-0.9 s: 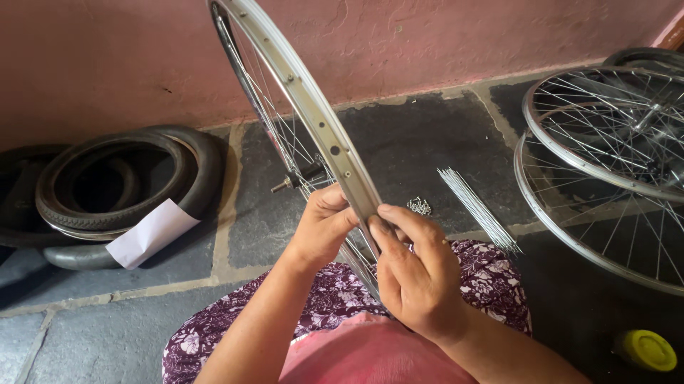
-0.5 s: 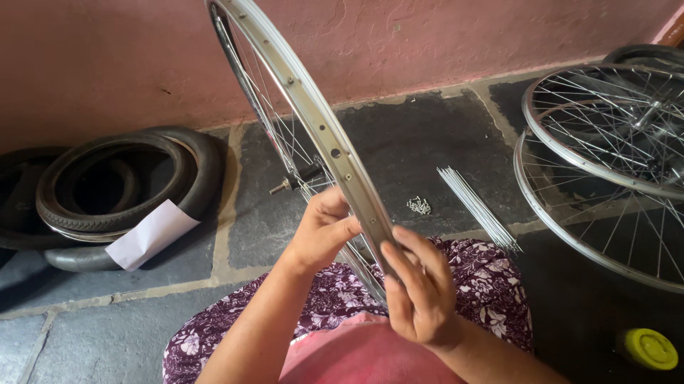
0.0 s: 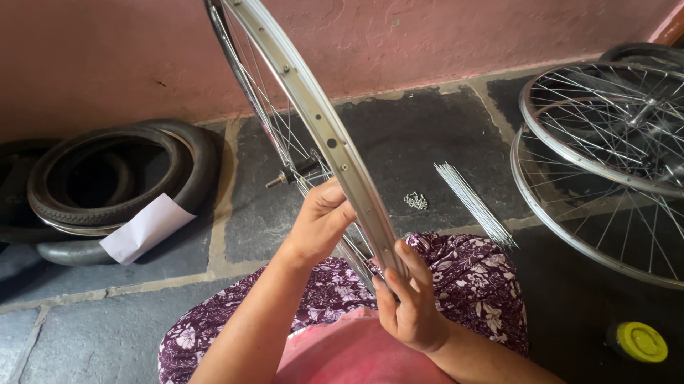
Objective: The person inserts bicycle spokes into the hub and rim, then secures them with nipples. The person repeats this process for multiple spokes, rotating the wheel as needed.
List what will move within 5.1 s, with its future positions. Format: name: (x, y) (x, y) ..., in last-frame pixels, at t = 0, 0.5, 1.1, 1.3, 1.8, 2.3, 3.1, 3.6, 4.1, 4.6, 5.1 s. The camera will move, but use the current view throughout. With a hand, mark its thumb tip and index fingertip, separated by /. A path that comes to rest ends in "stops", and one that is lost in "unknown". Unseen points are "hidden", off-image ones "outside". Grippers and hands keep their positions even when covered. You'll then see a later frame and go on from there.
partly laced silver bicycle wheel: (306, 162) (305, 161) (306, 157) (310, 157) (307, 158) (297, 145) (268, 158) (286, 149) (262, 163) (273, 160) (269, 162)
single metal spoke: hidden hidden hidden hidden hidden hidden hidden hidden hidden (452, 152) (354, 159)
left hand: (363, 204)/(374, 201) (362, 206)/(371, 202) (337, 185)/(329, 172) (341, 171)/(345, 162) (337, 173)/(340, 162) (283, 165)/(288, 138) (252, 298)/(218, 262) (212, 246)/(176, 171) (197, 309)/(138, 240) (190, 301)/(142, 228) (181, 294)/(130, 226)
right hand: (378, 279)/(389, 268) (376, 279)/(382, 267) (376, 278)/(379, 268) (376, 277)/(380, 265) (374, 278)/(377, 267) (340, 281)/(331, 268) (420, 203)/(419, 195) (471, 215)/(479, 207) (484, 214)/(486, 213) (469, 177)/(471, 170) (399, 173)/(389, 168)

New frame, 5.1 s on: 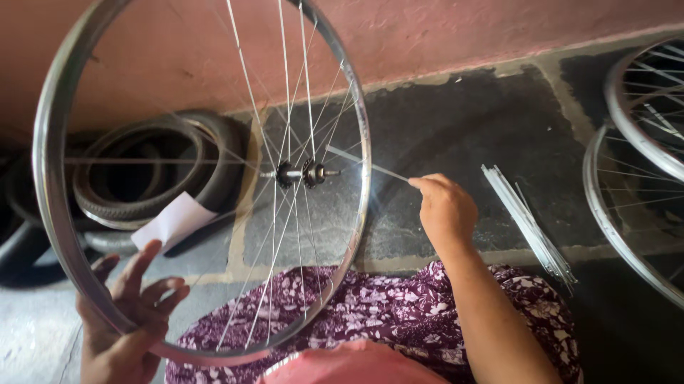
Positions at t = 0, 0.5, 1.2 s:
single metal spoke: (372, 165) (381, 161) (346, 157)

